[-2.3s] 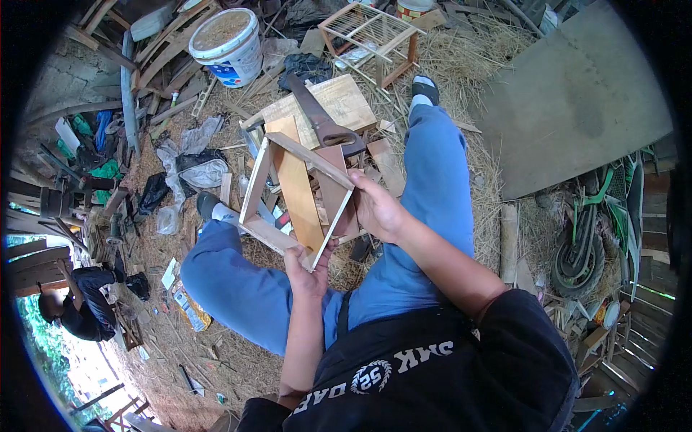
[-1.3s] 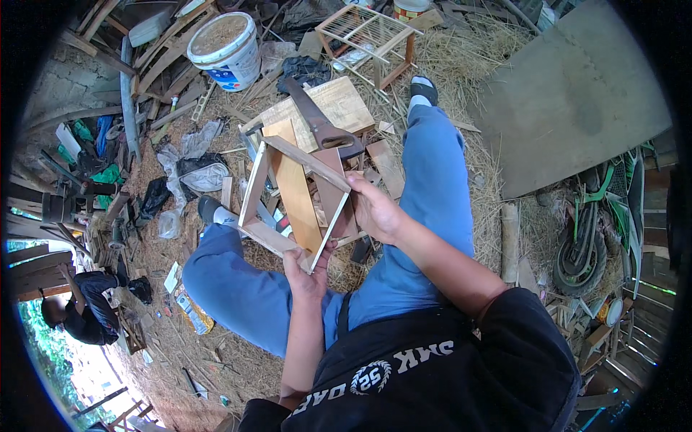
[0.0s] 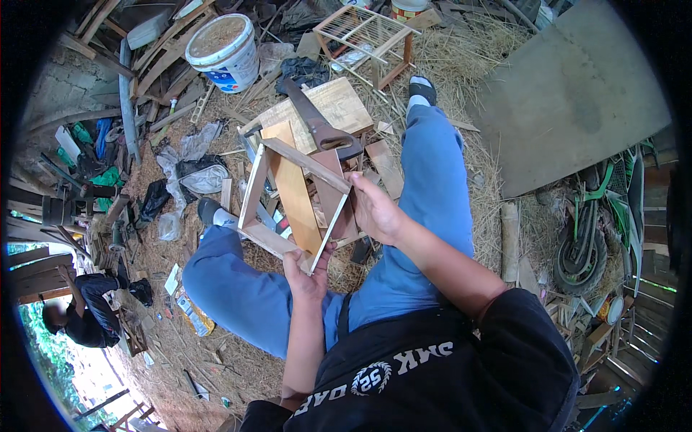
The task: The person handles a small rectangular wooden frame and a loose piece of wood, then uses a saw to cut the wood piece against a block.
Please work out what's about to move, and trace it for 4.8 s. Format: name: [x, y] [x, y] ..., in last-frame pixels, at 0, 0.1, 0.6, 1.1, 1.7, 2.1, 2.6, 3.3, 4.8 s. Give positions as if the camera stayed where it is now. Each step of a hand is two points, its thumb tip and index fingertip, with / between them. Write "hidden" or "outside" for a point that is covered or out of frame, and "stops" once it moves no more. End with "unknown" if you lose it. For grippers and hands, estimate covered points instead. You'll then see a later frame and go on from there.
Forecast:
right hand: [351, 173]/[325, 178] [354, 171]/[327, 176] [352, 172]/[324, 174] [350, 178]/[333, 181] [347, 186]/[333, 181] [347, 182]/[332, 180] [349, 182]/[333, 176] [349, 184]/[333, 178] [340, 199]/[333, 187]

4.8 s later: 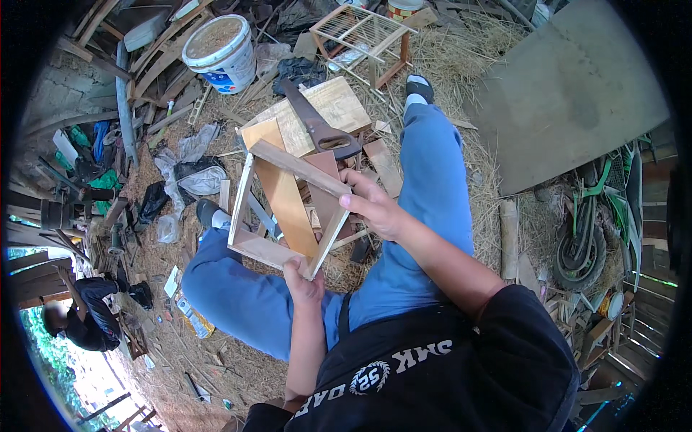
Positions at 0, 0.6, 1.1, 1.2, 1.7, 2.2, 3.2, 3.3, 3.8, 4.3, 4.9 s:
rectangular wooden frame with diagonal slat: [289, 210] [288, 209] [288, 209] [288, 208] [302, 201] [326, 260] [333, 280] [333, 280] [331, 282] [328, 269] [300, 177]
flat brown wood piece: [327, 198] [326, 197] [326, 198] [326, 198] [339, 192] [340, 222] [336, 244] [336, 244] [337, 247] [346, 239] [340, 169]
left hand: [295, 258]/[290, 235] [293, 259]/[288, 235] [295, 258]/[292, 239] [294, 258]/[292, 239] [276, 245]/[251, 242] [292, 236]/[284, 205] [299, 266]/[297, 252] [299, 267]/[297, 254] [311, 272]/[295, 243] [284, 233]/[263, 206] [212, 178]/[237, 172]
right hand: [340, 198]/[332, 187] [338, 197]/[329, 189] [338, 196]/[332, 188] [337, 198]/[333, 188] [342, 183]/[344, 181] [348, 217]/[339, 209] [340, 246]/[335, 236] [341, 245]/[335, 235] [338, 249]/[334, 237] [335, 230]/[334, 227] [355, 150]/[343, 154]

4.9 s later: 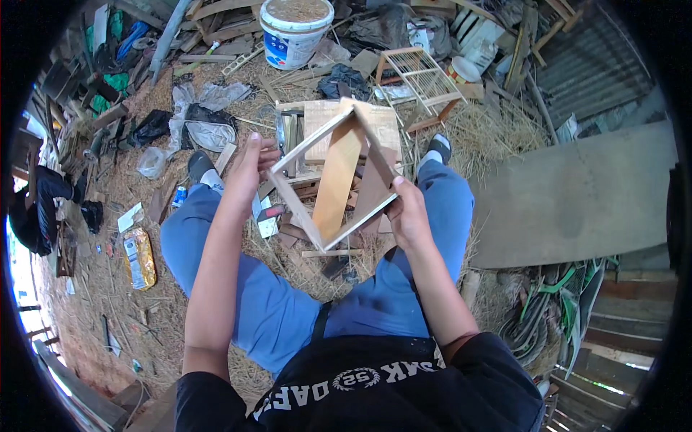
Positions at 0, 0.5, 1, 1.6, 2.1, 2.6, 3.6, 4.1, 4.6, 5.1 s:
rectangular wooden frame with diagonal slat: [336, 177] [319, 112] [299, 98] [303, 86] [302, 91] [300, 104] [282, 100] [279, 103] [306, 109] [271, 111]
flat brown wood piece: [375, 188] [363, 123] [344, 110] [339, 109] [336, 117] [331, 129] [319, 119] [314, 121] [336, 133] [369, 138]
left hand: [252, 134]/[272, 143] [262, 133]/[287, 129] [248, 129]/[300, 123] [265, 139]/[293, 120] [295, 138]/[298, 126] [294, 140]/[300, 133] [289, 144]/[288, 128] [291, 144]/[280, 127] [309, 152]/[305, 136] [254, 137]/[258, 129]
right hand: [398, 178]/[382, 176] [395, 110]/[375, 107] [367, 85]/[357, 91] [366, 104]/[356, 101] [350, 121]/[349, 115] [346, 127]/[341, 126] [375, 122]/[353, 123] [373, 131]/[358, 132] [377, 123]/[366, 128] [400, 120]/[393, 122]

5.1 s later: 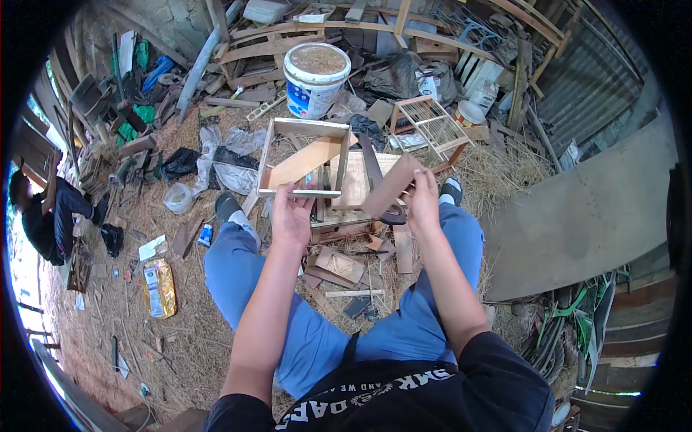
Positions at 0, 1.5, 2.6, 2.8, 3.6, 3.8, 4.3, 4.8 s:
rectangular wooden frame with diagonal slat: [305, 160] [338, 188] [335, 189] [337, 188] [337, 188] [337, 188] [340, 190] [338, 183]
flat brown wood piece: [391, 186] [422, 182] [357, 181] [359, 181] [358, 183] [356, 185] [359, 184] [336, 191]
left hand: [291, 182]/[293, 175] [323, 211]/[332, 197] [329, 213]/[326, 188] [336, 211]/[326, 186] [340, 211]/[326, 182] [340, 212]/[326, 184] [312, 203]/[301, 197] [302, 198]/[301, 196]
right hand: [418, 168]/[412, 170] [421, 174]/[414, 174] [354, 196]/[366, 175] [358, 200]/[365, 178] [362, 213]/[363, 186] [360, 214]/[360, 187] [355, 208]/[362, 185] [347, 200]/[350, 191]

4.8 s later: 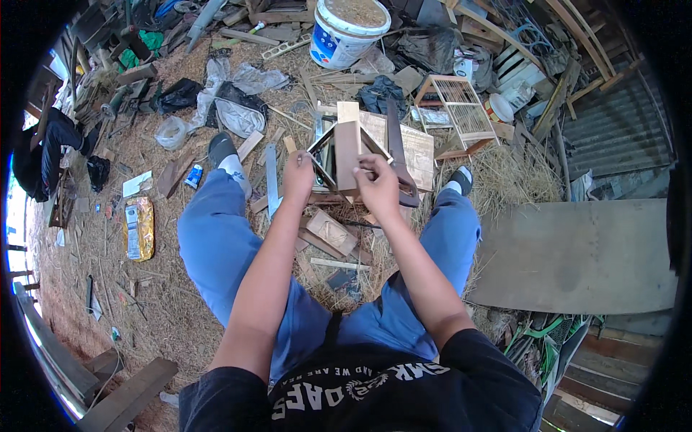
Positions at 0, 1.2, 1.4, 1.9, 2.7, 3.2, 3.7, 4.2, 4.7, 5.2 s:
flat brown wood piece: [347, 156] [326, 154] [328, 155] [341, 138] [351, 144] [400, 155] [416, 160] [420, 168] stops
rusty hand saw: [398, 154] [398, 154] [398, 154] [398, 154] [394, 153] [455, 174] [471, 195] [458, 198] [447, 198] [448, 196]
left hand: [306, 155]/[305, 152] [315, 155]/[302, 148] [319, 158]/[312, 156] [315, 139]/[317, 139] [353, 140]/[355, 139] [405, 171]/[392, 138] [411, 169]/[411, 147] [420, 156]/[416, 141] [416, 154]/[411, 134] [414, 155]/[408, 137]
right hand: [356, 169]/[362, 159] [334, 191]/[334, 168] [336, 191]/[335, 168] [348, 173]/[356, 157] [393, 193]/[400, 182] [446, 194]/[448, 191] [459, 204]/[453, 209] [447, 213]/[443, 222] [434, 220]/[430, 223] [439, 216]/[427, 228]

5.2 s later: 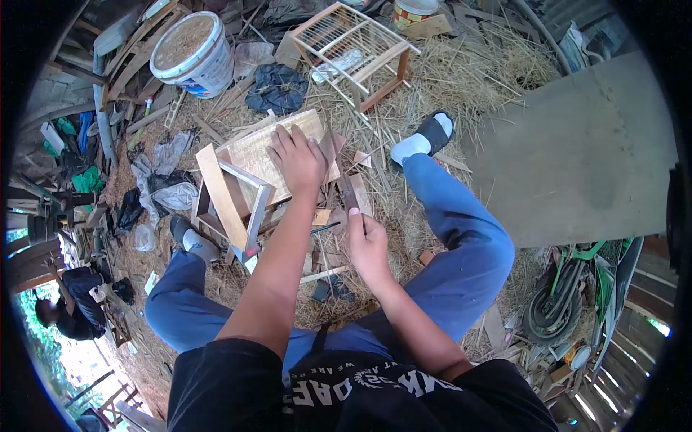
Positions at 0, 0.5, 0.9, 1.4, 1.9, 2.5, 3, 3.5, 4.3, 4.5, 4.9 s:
rectangular wooden frame with diagonal slat: [229, 201] [229, 201] [229, 201] [229, 201] [229, 201] [229, 201] [246, 199] [145, 206] [188, 187] stops
flat brown wood piece: [330, 152] [334, 147] [359, 151] [327, 149] [284, 149] [106, 217] [217, 215] [181, 221] [190, 202] [242, 171] [308, 144]
rusty hand saw: [345, 185] [346, 172] [375, 159] [335, 172] [338, 202] [277, 131] [269, 160] [260, 164] [266, 166] [303, 158] [381, 171]
left hand: [310, 141]/[291, 126] [316, 138]/[297, 122] [338, 135]/[318, 117] [319, 148]/[306, 140] [293, 157]/[275, 159] [119, 214]/[114, 213] [227, 215]/[225, 221] [160, 227]/[168, 228] [175, 200]/[186, 191] [220, 167]/[220, 161] [304, 143]/[300, 129]
right hand: [349, 212]/[345, 230] [350, 205]/[347, 226] [387, 192]/[383, 216] [351, 204]/[351, 227] [420, 250]/[401, 276] [368, 201]/[370, 248] [300, 172]/[313, 197] [284, 180]/[295, 201] [290, 190]/[298, 209] [318, 187]/[318, 202] [375, 190]/[378, 200]

